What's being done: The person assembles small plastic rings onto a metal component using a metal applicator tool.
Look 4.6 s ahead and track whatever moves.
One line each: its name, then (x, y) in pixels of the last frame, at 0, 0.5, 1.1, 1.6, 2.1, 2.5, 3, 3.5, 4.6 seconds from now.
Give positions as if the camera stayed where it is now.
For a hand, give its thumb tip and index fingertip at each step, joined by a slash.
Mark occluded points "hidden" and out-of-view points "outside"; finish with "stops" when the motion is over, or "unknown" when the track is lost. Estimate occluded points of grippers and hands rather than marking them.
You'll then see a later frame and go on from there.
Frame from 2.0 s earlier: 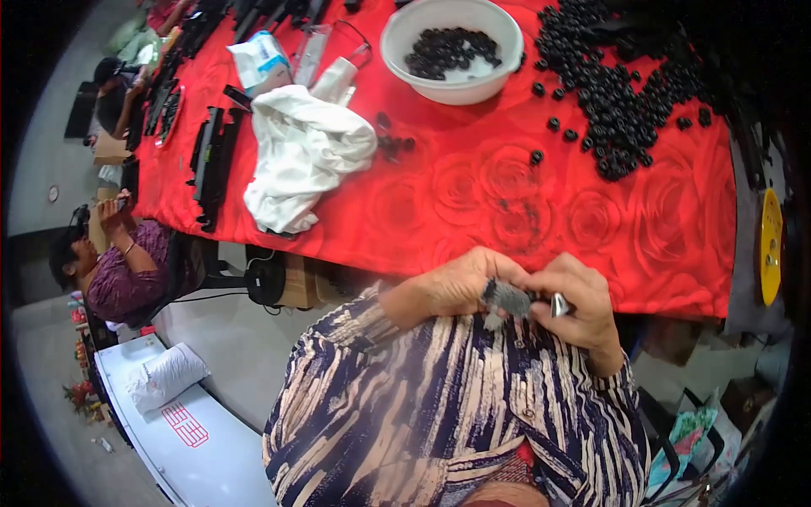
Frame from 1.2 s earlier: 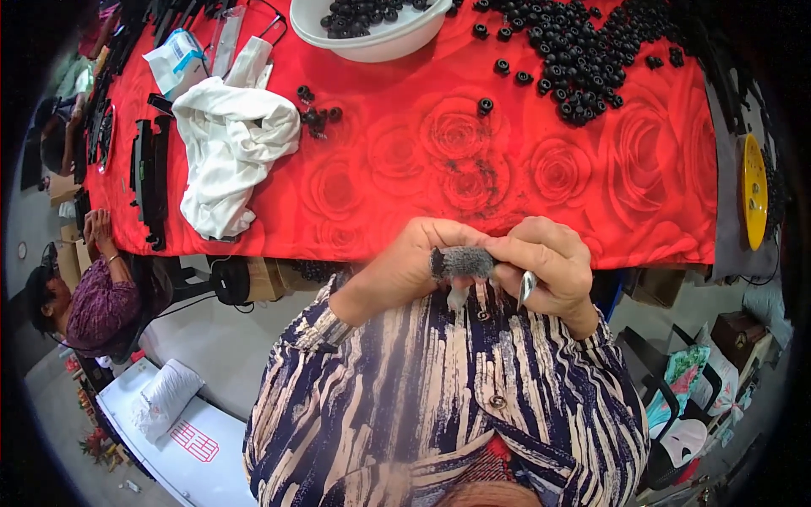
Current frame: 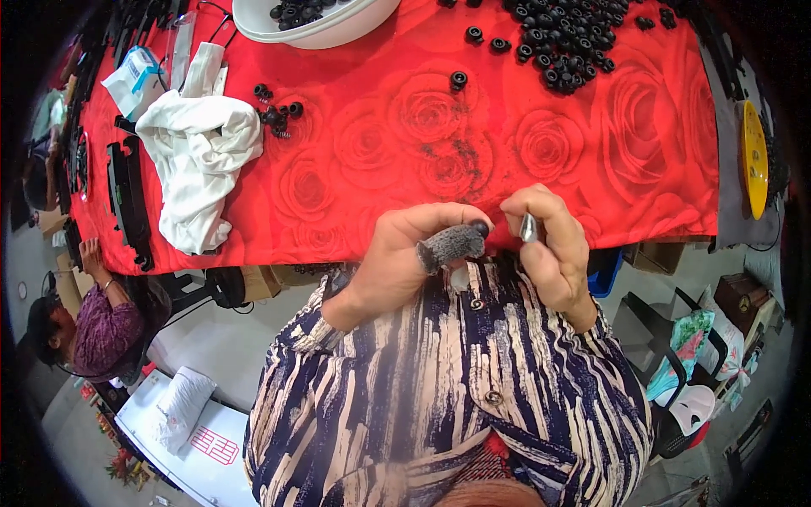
metal blade tool: (528, 228) (497, 221) (492, 232) (488, 213) (486, 220) (488, 213) (490, 221) (478, 235) (500, 208)
small black plastic ring: (480, 228) (485, 232) (482, 245) (470, 227) (471, 230) (473, 227) (475, 231) (467, 224) hidden
left hand: (466, 235)/(483, 218) (468, 238)/(489, 224) (460, 241)/(480, 230) (450, 229)/(467, 214) (451, 229)/(469, 212) (452, 232)/(470, 213) (458, 229)/(475, 214) (446, 217)/(469, 216) (267, 19)/outside
right hand: (511, 244)/(510, 206) (505, 232)/(498, 207) (499, 247)/(493, 224) (497, 223)/(492, 202) (494, 230)/(490, 210) (497, 228)/(493, 205) (501, 233)/(496, 214) (474, 239)/(473, 208) (487, 200)/(499, 189)

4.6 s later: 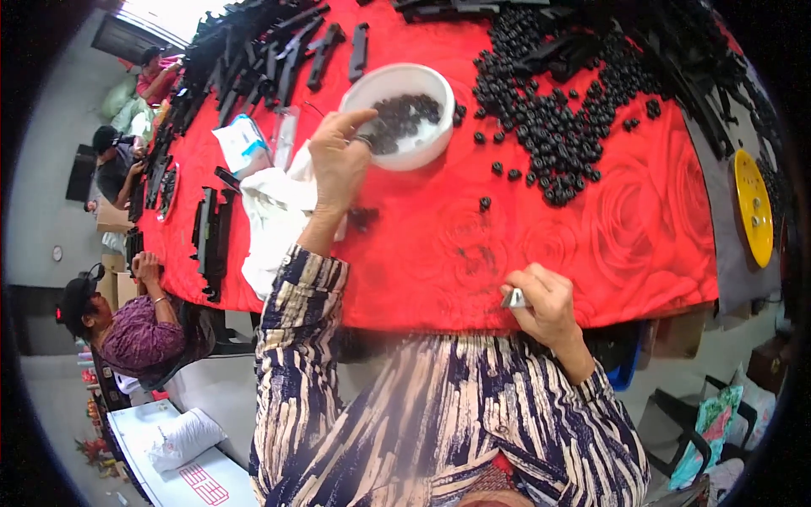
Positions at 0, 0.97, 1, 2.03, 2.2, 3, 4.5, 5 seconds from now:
metal blade tool: (514, 299) (513, 302) (513, 301) (528, 335) (531, 330) (532, 347) (513, 294) (513, 297)
small black plastic ring: (484, 203) (494, 206) (494, 207) (498, 320) (497, 320) (501, 305) stops
left hand: (362, 140)/(372, 112) (490, 213)/(488, 201) (491, 218)/(490, 206) (489, 321)/(497, 321) (491, 325)/(503, 326) (486, 313)/(504, 305) (485, 309)/(502, 296) (486, 309)/(502, 296)
right hand: (505, 294)/(513, 284) (504, 297)/(512, 286) (505, 297)/(511, 286) (498, 336)/(498, 311) (498, 339)/(496, 314) (497, 333)/(507, 308) (518, 304)/(514, 285) (517, 307)/(515, 287)

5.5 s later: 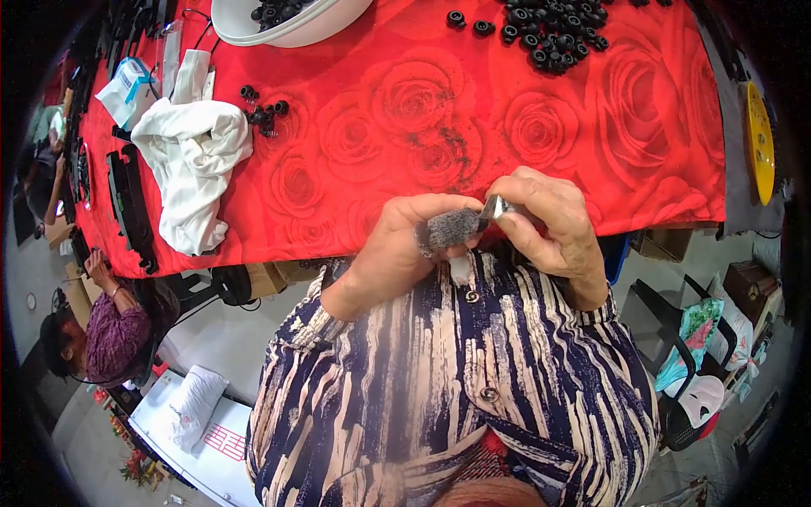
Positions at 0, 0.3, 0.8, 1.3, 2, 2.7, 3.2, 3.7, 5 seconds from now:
metal blade tool: (494, 208) (494, 207) (507, 201) (494, 239) (504, 194) (493, 196) (493, 193) (492, 193) (503, 263)
small black plastic ring: (482, 221) (482, 219) (462, 192) (472, 201) (477, 210) (476, 209) (477, 206) (477, 204) (478, 237)
left hand: (459, 226)/(483, 208) (458, 221)/(484, 207) (442, 184)/(468, 191) (451, 200)/(479, 209) (451, 217)/(475, 199) (453, 211)/(473, 196) (453, 207)/(472, 189) (454, 208)/(473, 190) (458, 229)/(478, 228)
right hand: (501, 219)/(496, 197) (501, 219)/(497, 197) (498, 221)/(491, 180) (480, 224)/(477, 195) (502, 208)/(500, 176) (497, 206)/(492, 182) (496, 205)/(493, 180) (495, 206)/(493, 182) (476, 249)/(470, 217)

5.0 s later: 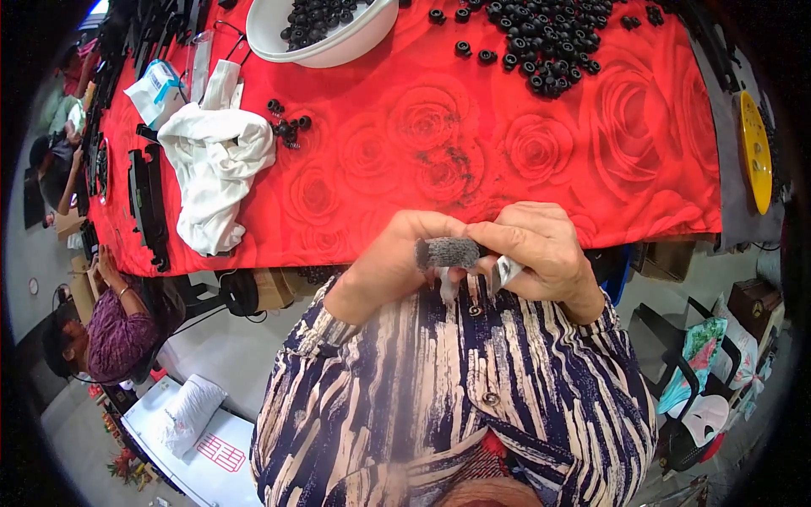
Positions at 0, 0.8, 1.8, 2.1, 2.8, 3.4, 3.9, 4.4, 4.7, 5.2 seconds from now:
metal blade tool: (504, 271) (522, 238) (497, 215) (496, 219) (496, 221) (495, 216) (496, 217) (495, 248) (487, 239) (514, 248)
small black plastic ring: (482, 247) (481, 232) (481, 228) (482, 232) (483, 233) (480, 228) (479, 229) (473, 227) (476, 222) (453, 201)
left hand: (464, 240)/(482, 240) (464, 232)/(482, 223) (463, 230)/(482, 217) (462, 232)/(482, 219) (460, 233)/(485, 221) (456, 227)/(479, 214) (456, 227)/(479, 216) (454, 227)/(476, 216) (452, 221)/(479, 219) (435, 205)/(446, 187)
right hand: (480, 258)/(474, 227) (498, 249)/(504, 222) (503, 228)/(497, 205) (502, 232)/(497, 210) (503, 233)/(497, 207) (502, 230)/(496, 205) (501, 229)/(496, 204) (504, 252)/(495, 225) (487, 239)/(484, 203) (494, 216)/(504, 209)

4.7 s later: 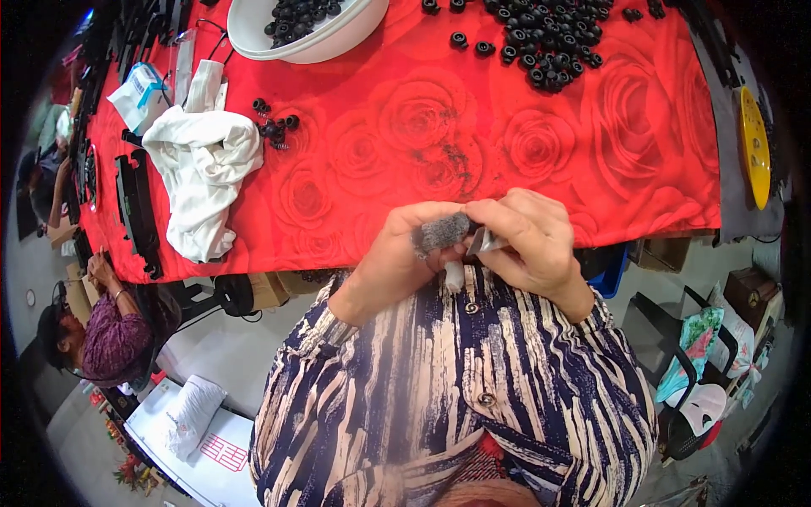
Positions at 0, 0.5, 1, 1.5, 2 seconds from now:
metal blade tool: (483, 241) (510, 249) (510, 203) (513, 200) (523, 196)
small black plastic ring: (471, 223) (447, 202) hidden hidden hidden
small black plastic ring: (459, 41) (459, 41) (459, 41) (461, 70) (462, 103)
left hand: (447, 223)/(474, 220) (428, 207)/(439, 187) (268, 8)/outside (459, 68)/(461, 51) (440, 106)/(450, 88)
right hand: (483, 239)/(479, 205) (490, 215)/(500, 210) (496, 194)/(508, 184) (499, 196)/(508, 182) (507, 200)/(514, 187)

